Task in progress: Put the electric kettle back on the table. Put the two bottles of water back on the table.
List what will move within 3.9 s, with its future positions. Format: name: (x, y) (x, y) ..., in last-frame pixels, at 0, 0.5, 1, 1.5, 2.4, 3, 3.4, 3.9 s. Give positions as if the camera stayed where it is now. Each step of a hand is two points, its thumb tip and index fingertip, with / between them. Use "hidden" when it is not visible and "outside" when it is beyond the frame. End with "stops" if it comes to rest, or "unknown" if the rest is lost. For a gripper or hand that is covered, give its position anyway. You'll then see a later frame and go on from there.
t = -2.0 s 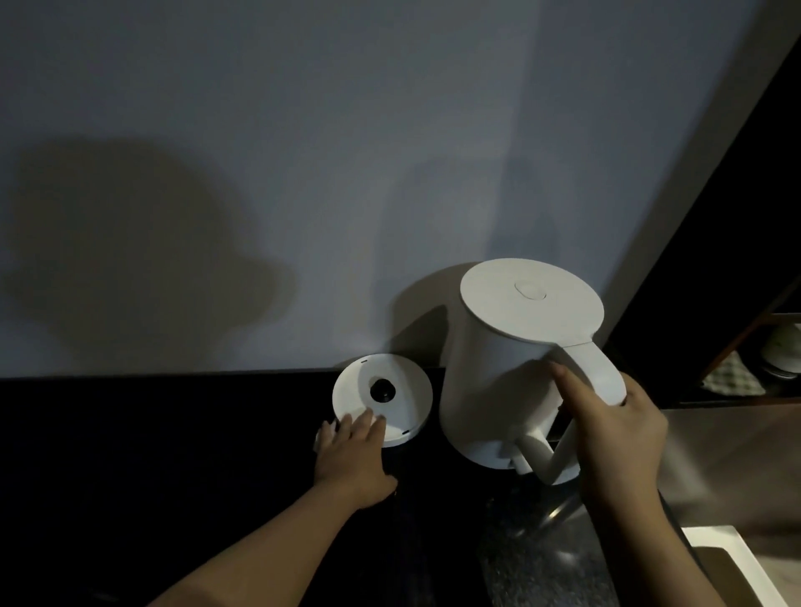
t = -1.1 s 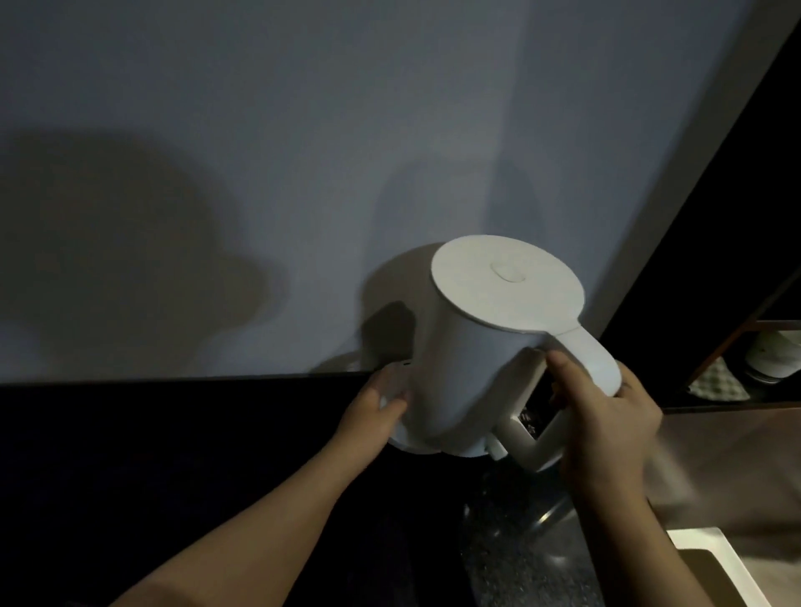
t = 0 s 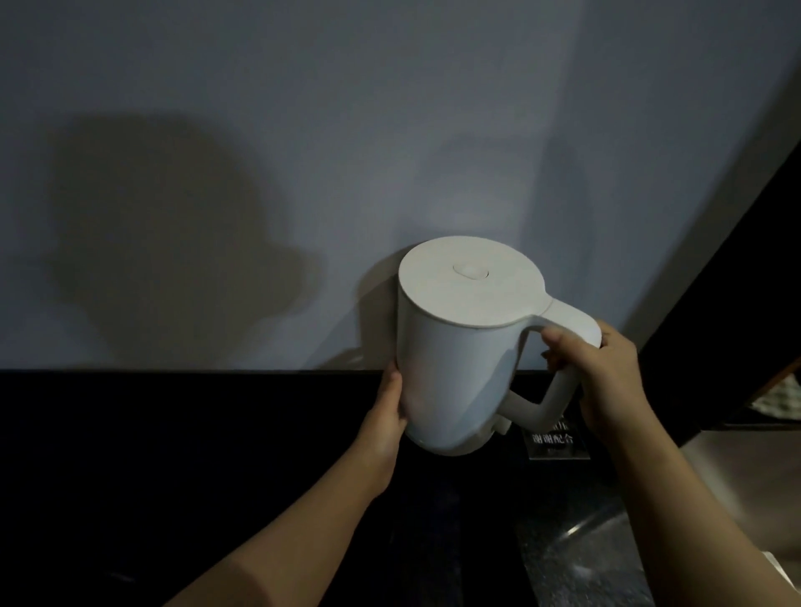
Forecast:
white electric kettle: (463, 344) (465, 344) (467, 347) (461, 366) stops
left hand: (395, 369)/(398, 352) (402, 342)/(419, 341) (423, 357)/(408, 334) (425, 520)/(424, 490) unknown
right hand: (540, 334)/(546, 319) (563, 317)/(575, 306) (585, 316)/(586, 314) (539, 541)/(560, 493) unknown

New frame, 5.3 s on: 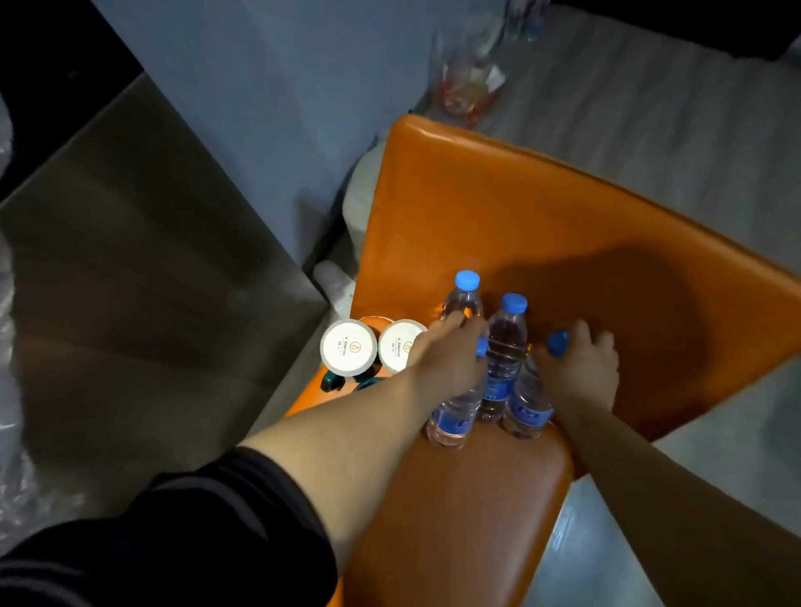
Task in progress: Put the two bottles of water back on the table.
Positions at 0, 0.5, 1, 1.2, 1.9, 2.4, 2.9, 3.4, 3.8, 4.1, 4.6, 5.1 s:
blue-capped water bottle: (457, 403) (463, 428) (364, 535) outside outside hidden hidden hidden hidden hidden hidden hidden
blue-capped water bottle: (534, 392) (530, 416) (457, 520) (381, 599) outside outside hidden hidden hidden hidden hidden hidden
left hand: (482, 352)/(481, 325) (488, 449)/(476, 414) (383, 568)/(356, 542) outside outside unknown
right hand: (542, 342)/(560, 328) (502, 409)/(525, 395) (420, 543)/(431, 518) outside outside unknown

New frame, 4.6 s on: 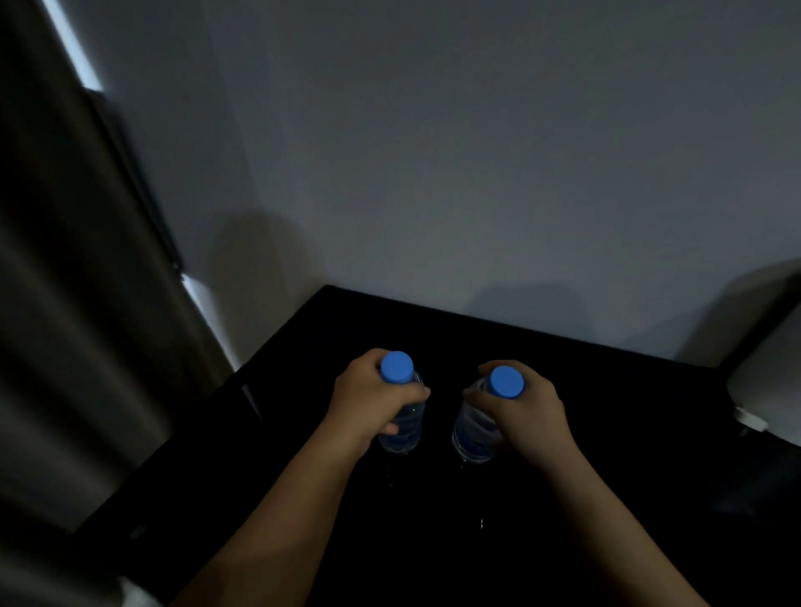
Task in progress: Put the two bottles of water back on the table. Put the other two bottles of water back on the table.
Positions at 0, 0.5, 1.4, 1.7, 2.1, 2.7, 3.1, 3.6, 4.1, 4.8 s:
blue-capped water bottle: (400, 407) (424, 378) (486, 346) (549, 302) (592, 297) (593, 291) (594, 297) (594, 297) hidden hidden
blue-capped water bottle: (484, 417) (490, 401) (542, 364) (602, 325) (638, 314) (633, 310) (630, 318) stops
left hand: (430, 384)/(411, 358) (452, 348)/(439, 327) (510, 343)/(492, 315) (575, 297)/(552, 277) (619, 291)/(593, 275) (611, 292)/(579, 265) (606, 297)/(602, 279) outside unknown
right hand: (462, 390)/(477, 373) (468, 363)/(487, 351) (522, 359)/(547, 325) (581, 314)/(610, 289) (618, 296)/(641, 285) (628, 310)/(679, 293) (645, 323)/(660, 297) outside unknown

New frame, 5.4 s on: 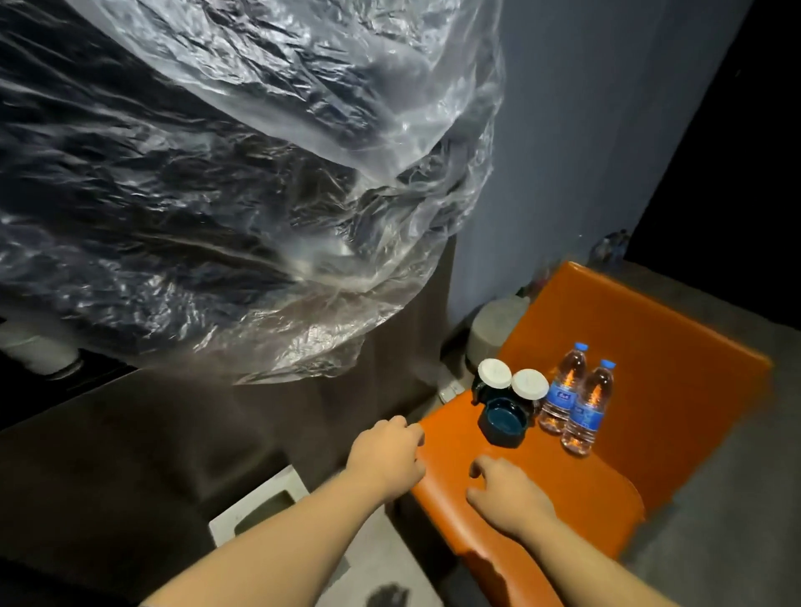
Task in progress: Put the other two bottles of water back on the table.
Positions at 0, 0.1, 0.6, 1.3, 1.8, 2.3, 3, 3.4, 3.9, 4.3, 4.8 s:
blue-capped water bottle: (563, 389) (563, 389) (563, 389) (563, 389) (568, 395) (563, 411) (507, 503) outside outside outside hidden
blue-capped water bottle: (588, 408) (588, 408) (588, 408) (588, 408) (586, 410) (587, 423) (556, 493) outside outside hidden hidden
left hand: (421, 450)/(422, 432) (439, 431)/(440, 414) (471, 382)/(469, 374) (545, 352)/(536, 348) (584, 364)/(584, 340) (582, 384)/(575, 377) (519, 481)/(510, 470) outside outside unknown
right hand: (469, 480)/(468, 465) (482, 465)/(481, 453) (507, 410)/(506, 406) (582, 364)/(578, 356) (590, 362)/(591, 362) (593, 390)/(599, 392) (557, 463)/(565, 469) outside outside unknown

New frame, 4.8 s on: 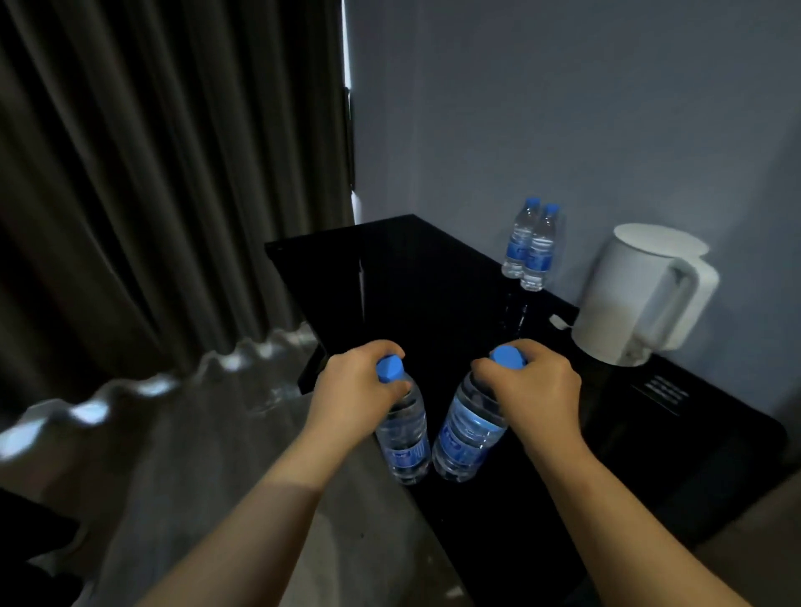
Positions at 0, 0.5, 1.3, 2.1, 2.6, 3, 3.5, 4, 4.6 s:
blue-capped water bottle: (400, 423) (360, 313) (378, 283) (383, 290) (380, 290) (366, 264) (386, 238) (444, 228) (481, 222)
blue-capped water bottle: (474, 418) (405, 319) (412, 290) (418, 293) (417, 289) (398, 266) (411, 247) (469, 234) (498, 227)
left hand: (407, 377)/(403, 347) (366, 278)/(367, 260) (386, 258)/(385, 245) (394, 255)/(388, 251) (392, 251)/(383, 250) (374, 231)/(371, 228) (396, 212)/(395, 207) (455, 205)/(455, 203) (491, 203)/(492, 202)
right hand: (479, 361)/(486, 366) (404, 276)/(411, 277) (403, 259)/(414, 255) (409, 257)/(417, 252) (408, 254)/(412, 250) (393, 231)/(397, 229) (412, 215)/(415, 214) (469, 205)/(472, 207) (498, 199)/(501, 200)

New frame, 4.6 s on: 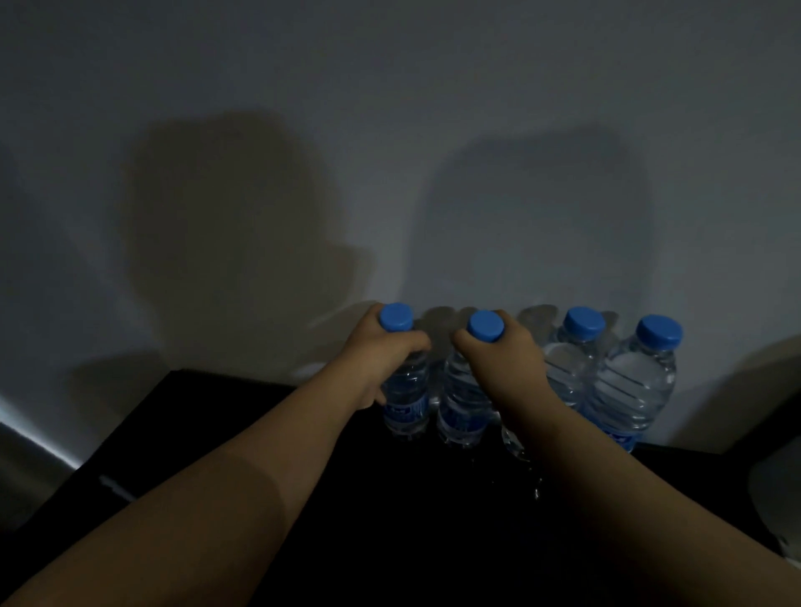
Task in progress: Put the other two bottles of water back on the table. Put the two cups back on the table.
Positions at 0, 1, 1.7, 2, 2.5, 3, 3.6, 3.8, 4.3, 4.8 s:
left hand: (431, 340)/(416, 326) (420, 445)/(404, 402) outside unknown
right hand: (456, 331)/(465, 331) (462, 448)/(482, 413) outside unknown

